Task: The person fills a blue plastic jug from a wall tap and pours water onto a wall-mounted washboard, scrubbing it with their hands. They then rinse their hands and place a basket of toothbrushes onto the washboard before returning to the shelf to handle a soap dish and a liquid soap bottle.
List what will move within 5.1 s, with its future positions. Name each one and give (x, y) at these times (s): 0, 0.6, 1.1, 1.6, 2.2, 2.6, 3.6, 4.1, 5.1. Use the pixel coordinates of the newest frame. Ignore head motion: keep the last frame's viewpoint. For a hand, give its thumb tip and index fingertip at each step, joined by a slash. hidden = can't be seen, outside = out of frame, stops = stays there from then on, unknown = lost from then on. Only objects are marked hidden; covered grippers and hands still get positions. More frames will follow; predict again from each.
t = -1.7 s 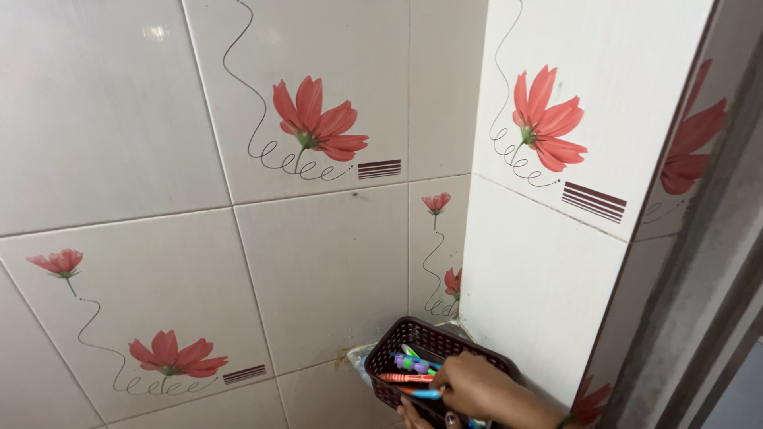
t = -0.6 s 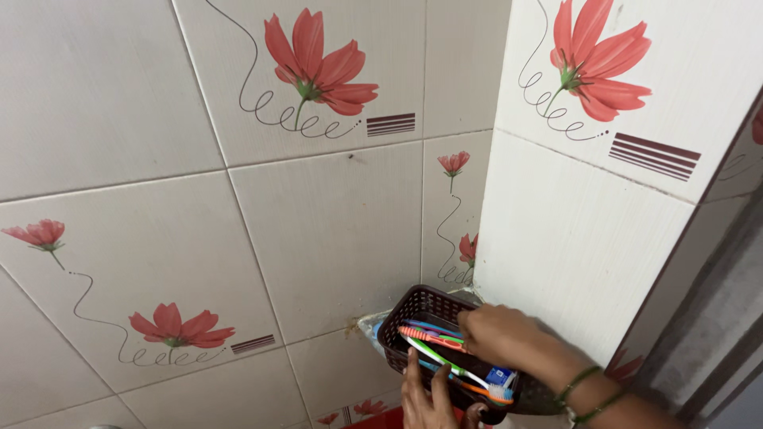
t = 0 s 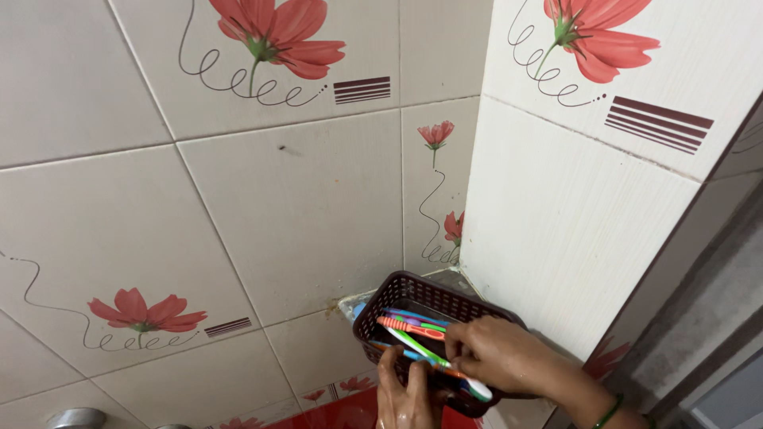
dark brown plastic basket: (436, 341) (435, 329) (430, 334) (417, 340) (426, 330) (413, 338) hidden hidden hidden
orange and blue toothbrush: (427, 361) (420, 339) (415, 338) (406, 342) (412, 334) (412, 334) hidden hidden hidden
green and white toothbrush: (436, 359) (436, 359) (436, 359) (436, 359) (414, 350) (419, 358) hidden hidden hidden
left hand: (445, 400)/(428, 362) (435, 381)/(422, 350) (408, 375)/(404, 339) (402, 383)/(393, 343) (405, 381)/(382, 339) (410, 380)/(395, 338) outside unknown
right hand: (455, 362)/(456, 354) (451, 350)/(455, 344) (448, 368)/(462, 362) (451, 343)/(446, 335) (429, 364)/(433, 359) (429, 326)/(430, 324) outside unknown

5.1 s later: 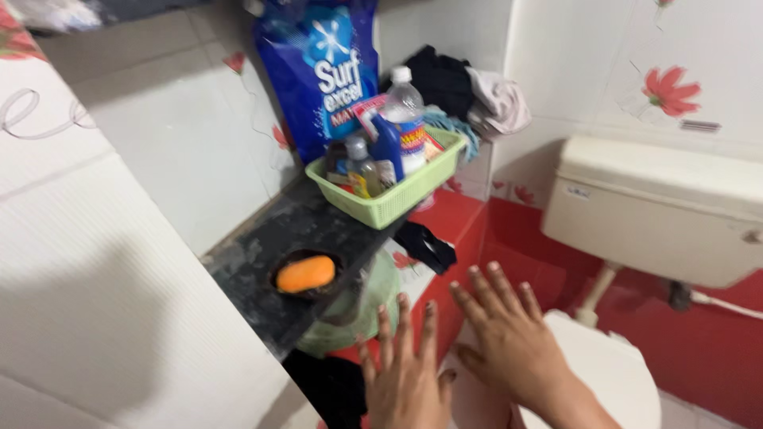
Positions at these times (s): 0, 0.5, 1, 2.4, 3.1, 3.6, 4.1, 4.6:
dark soap dish with orange soap: (306, 275) (296, 269) (320, 269) (363, 323) (427, 305) (369, 349) (321, 356) (320, 302)
grey plastic caddy with handle: (340, 304) hidden hidden (369, 265) (441, 245) (394, 231) (290, 261) (282, 236)
left hand: (448, 372)/(425, 293) (332, 337)/(304, 290) (337, 311)/(310, 278) (347, 337)/(342, 333) (407, 319)/(393, 309) (330, 372)/(321, 348) (286, 374)/(285, 379) (309, 321)/(292, 326)
right hand: (459, 344)/(454, 275) (305, 294)/(313, 234) (325, 292)/(328, 237) (371, 272)/(368, 258) (453, 255)/(456, 237) (411, 230)/(407, 205) (302, 247)/(294, 230) (353, 331)/(320, 249)

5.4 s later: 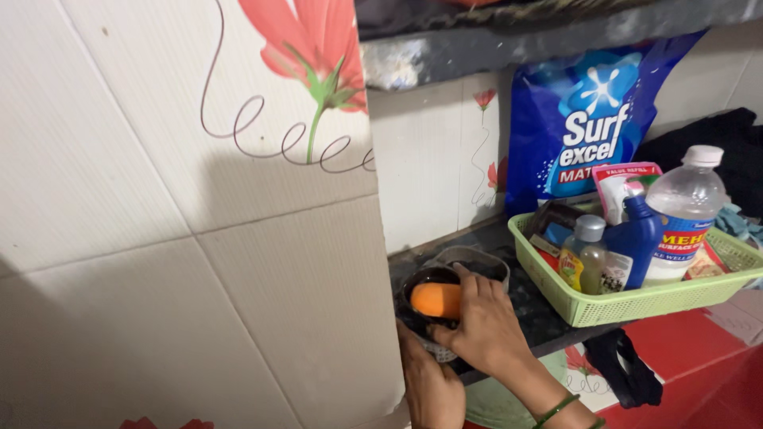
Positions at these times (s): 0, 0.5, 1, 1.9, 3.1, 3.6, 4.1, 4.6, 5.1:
dark soap dish with orange soap: (435, 300) (430, 309) (439, 304) (441, 294) (428, 290) (431, 290) (418, 288) (402, 285) (402, 285)
grey plastic caddy with handle: (459, 286) (459, 286) (459, 286) (459, 286) (467, 265) (465, 264) (459, 276) (467, 268) (467, 268)
light green basket of toiletries: (632, 276) (632, 276) (632, 276) (632, 276) (632, 276) (632, 276) (632, 276) (620, 262) (610, 264)
left hand: (433, 370)/(396, 325) (426, 374)/(404, 325) (433, 363)/(421, 309) (458, 307)/(405, 281) (462, 316)/(401, 277) (455, 326)/(416, 284) (431, 325)/(427, 310) (557, 287)/(546, 263) (576, 296)/(565, 278)
right hand: (436, 332)/(460, 264) (436, 337)/(451, 288) (474, 334)/(453, 310) (494, 331)/(475, 300) (456, 287)/(455, 270) (480, 316)/(481, 280) (697, 305)/(708, 277) (706, 279)/(741, 242) (689, 276)/(701, 255)

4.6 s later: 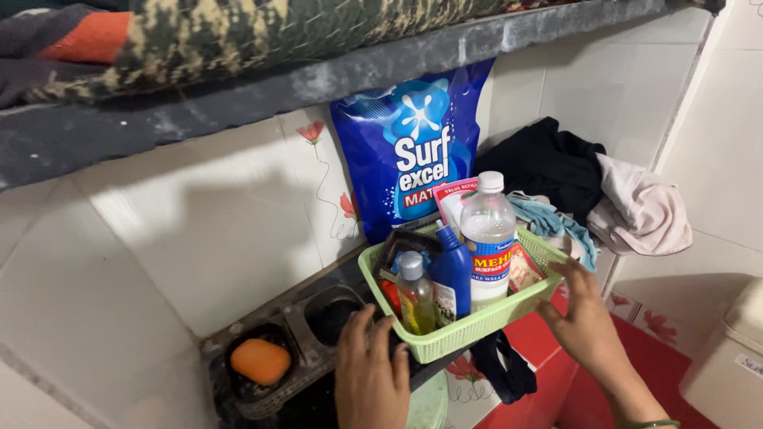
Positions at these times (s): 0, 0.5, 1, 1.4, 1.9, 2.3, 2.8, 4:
dark soap dish with orange soap: (260, 361) (260, 361) (260, 361) (260, 361) (260, 361) (249, 362) (185, 246) outside
grey plastic caddy with handle: (298, 346) (298, 346) (298, 346) (286, 353) (273, 369) (268, 358) (214, 245) outside
light green basket of toiletries: (463, 298) (458, 298) (447, 305) stops
left hand: (400, 346)/(387, 319) (420, 351)/(409, 332) (373, 371)/(368, 334) (278, 417)/(263, 384) outside/(282, 424) outside/(287, 427) outside/(255, 400) outside
right hand: (535, 301)/(556, 259) (525, 297)/(531, 273) (519, 295)/(539, 265) (308, 380)/(305, 358) (267, 375)/(294, 374) (267, 349)/(291, 345) (205, 251)/(242, 252) outside

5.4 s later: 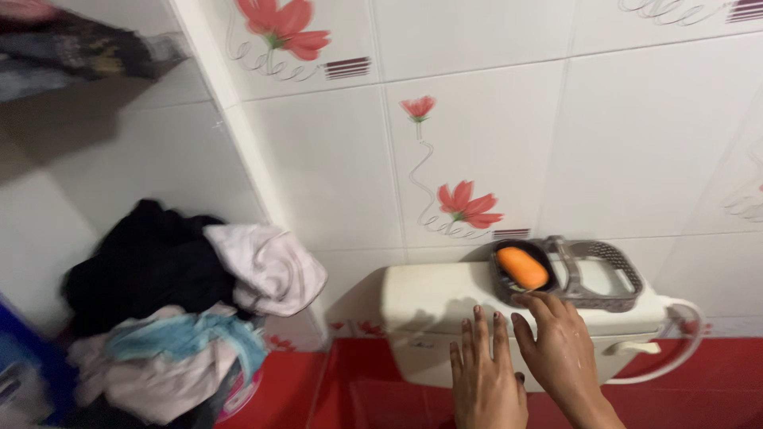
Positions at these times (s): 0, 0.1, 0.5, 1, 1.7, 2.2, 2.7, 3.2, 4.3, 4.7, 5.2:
Dettol liquid soap pump bottle: outside outside outside outside outside outside outside outside (505, 346) (492, 276) (468, 260)
left hand: (517, 379)/(494, 315) (493, 394)/(465, 328) outside outside outside outside outside outside (485, 372)/(459, 336) (471, 321)/(451, 279) (466, 309)/(439, 265)
right hand: (518, 317)/(520, 299) (490, 329)/(492, 312) outside/(241, 409) outside outside outside outside outside (483, 370)/(487, 315) (483, 288)/(491, 257) (475, 277)/(478, 248)

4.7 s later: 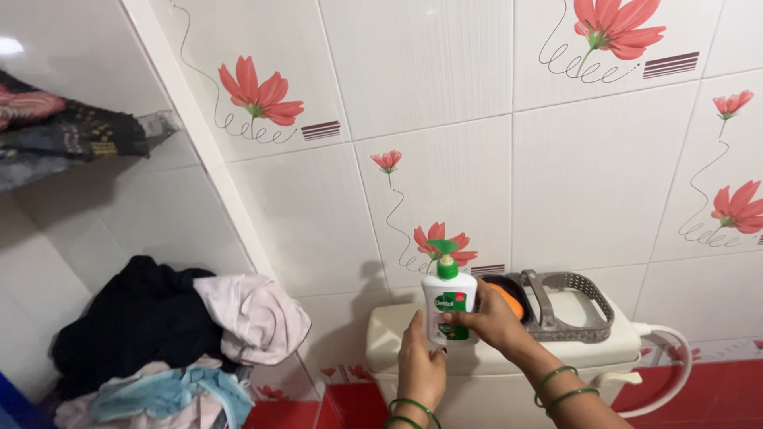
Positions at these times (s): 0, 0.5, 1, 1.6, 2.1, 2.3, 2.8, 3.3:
Dettol liquid soap pump bottle: (448, 305) (429, 292) (429, 292) (429, 292) hidden hidden hidden hidden
left hand: (438, 352)/(417, 311) (437, 340)/(410, 299) (454, 351)/(421, 306) outside outside outside outside outside
right hand: (444, 318)/(452, 288) (440, 308)/(443, 280) (466, 309)/(468, 297) outside/(287, 419) outside outside outside outside

